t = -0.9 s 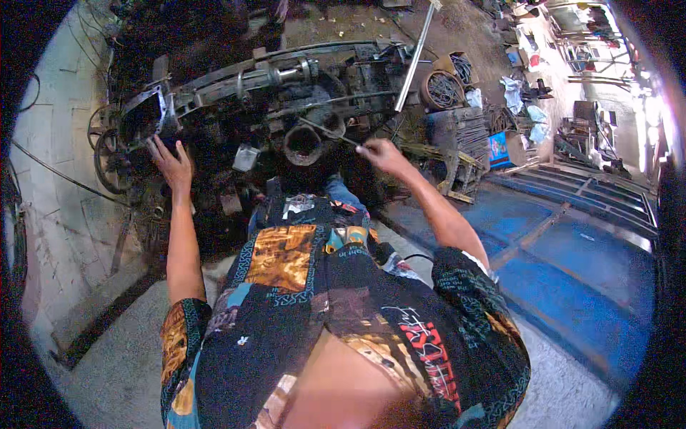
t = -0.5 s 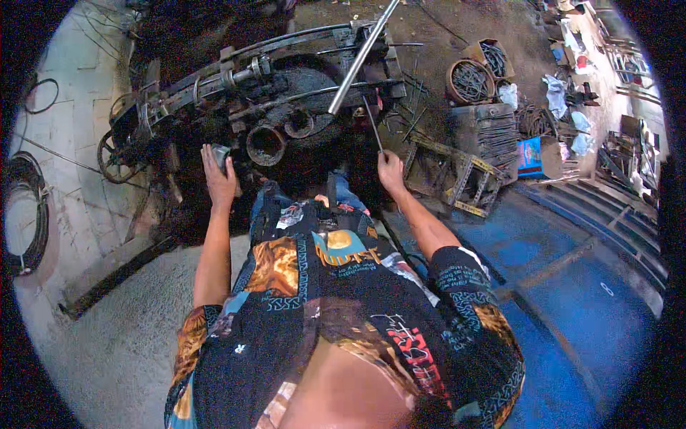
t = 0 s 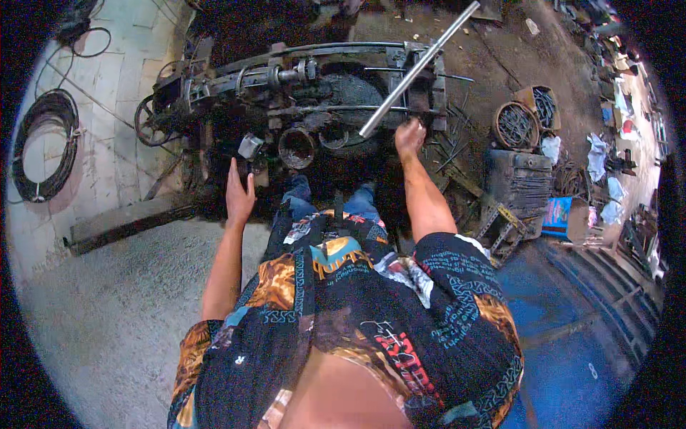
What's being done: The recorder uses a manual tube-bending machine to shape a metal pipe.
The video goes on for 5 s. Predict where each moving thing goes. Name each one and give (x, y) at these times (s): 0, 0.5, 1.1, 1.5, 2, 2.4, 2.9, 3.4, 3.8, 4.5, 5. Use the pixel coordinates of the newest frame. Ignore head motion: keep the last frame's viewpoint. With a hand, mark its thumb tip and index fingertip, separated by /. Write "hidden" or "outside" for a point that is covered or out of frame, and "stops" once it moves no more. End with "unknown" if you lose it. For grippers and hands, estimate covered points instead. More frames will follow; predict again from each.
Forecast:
thin metal rod: (408, 110) (425, 114) hidden hidden hidden hidden hidden hidden hidden hidden hidden
sliding vise with long steel bar handle: (420, 68) (420, 68) (412, 76) (419, 82) (428, 79) (435, 77) (418, 73) (399, 77) (378, 73) (369, 76) (372, 86)
green switch lever: hidden hidden hidden hidden (259, 177) (249, 170) (264, 155) stops
left hand: (250, 174)/(233, 159) (248, 184)/(233, 172) (251, 177)/(270, 176) (257, 185)/(267, 171) (245, 197)/(251, 178) (229, 179)/(245, 170) (236, 142)/(211, 146) (275, 48)/(265, 37) (279, 44)/(270, 37) stops
right hand: (404, 125)/(409, 124) (403, 124)/(410, 125) (460, 68)/(462, 61) (467, 53)/(456, 50) (467, 57)/(451, 54) (464, 60)/(451, 56) (455, 58)/(443, 55) (448, 54)/(431, 52) (442, 51)/(426, 53) (413, 49)/(398, 54) (407, 53)/(396, 54)

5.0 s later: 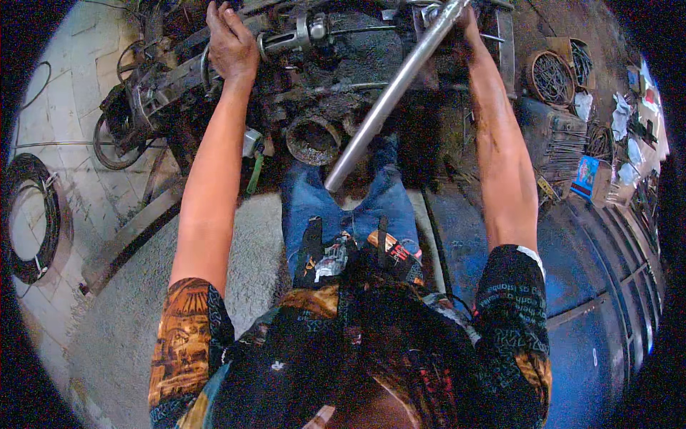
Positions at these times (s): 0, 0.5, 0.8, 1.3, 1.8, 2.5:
sliding vise with long steel bar handle: (407, 73) (426, 76) (431, 81) (428, 81) (421, 74) (404, 57)
right hand: outside (445, 3)/(426, 3) (443, 9)/(424, 11) (441, 10)/(419, 12) (449, 4)/(419, 3) (451, 3)/outside

